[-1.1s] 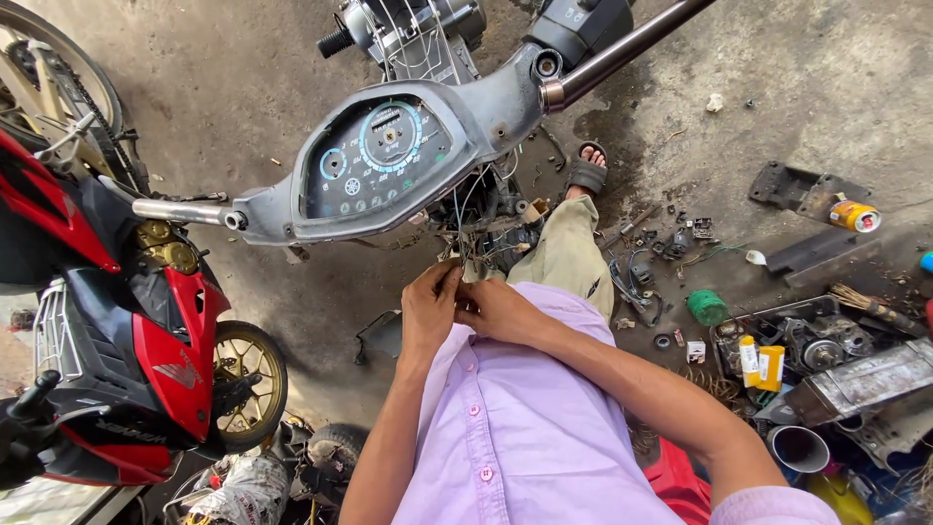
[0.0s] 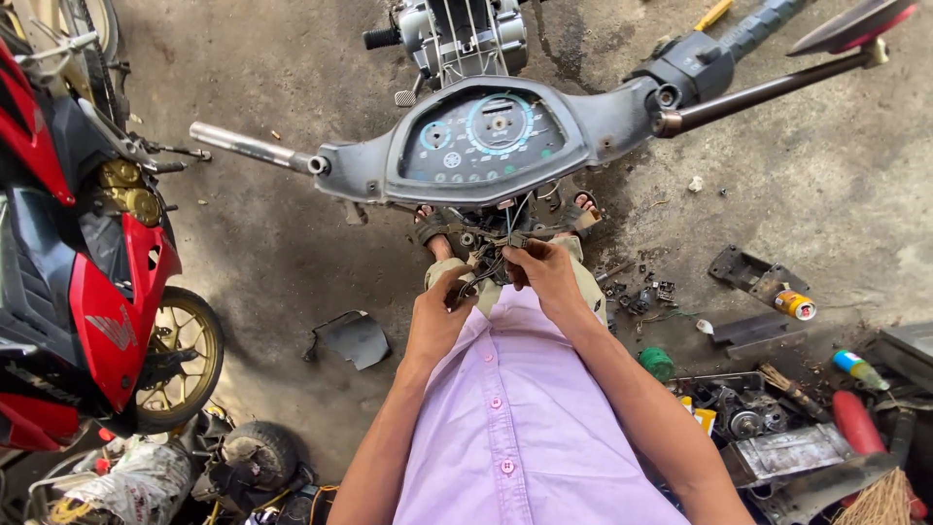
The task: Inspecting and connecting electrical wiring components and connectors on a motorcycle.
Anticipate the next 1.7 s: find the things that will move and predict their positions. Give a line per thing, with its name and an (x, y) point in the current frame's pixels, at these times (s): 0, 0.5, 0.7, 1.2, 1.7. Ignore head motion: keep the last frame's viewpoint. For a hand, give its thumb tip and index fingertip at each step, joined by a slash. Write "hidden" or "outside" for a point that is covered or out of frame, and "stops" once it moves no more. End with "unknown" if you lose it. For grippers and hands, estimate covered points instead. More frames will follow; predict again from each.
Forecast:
wire bundle with white connector: (510, 245) (508, 244) (500, 244) (485, 260) (540, 251)
left hand: (474, 300)/(470, 270) (466, 300)/(466, 277) (496, 279)/(493, 261) (487, 279)/(489, 276) (479, 266)/(483, 263)
right hand: (503, 251)/(513, 266) (499, 253)/(504, 264) (497, 253)/(504, 266) (476, 266)/(479, 272) (538, 255)/(534, 259)

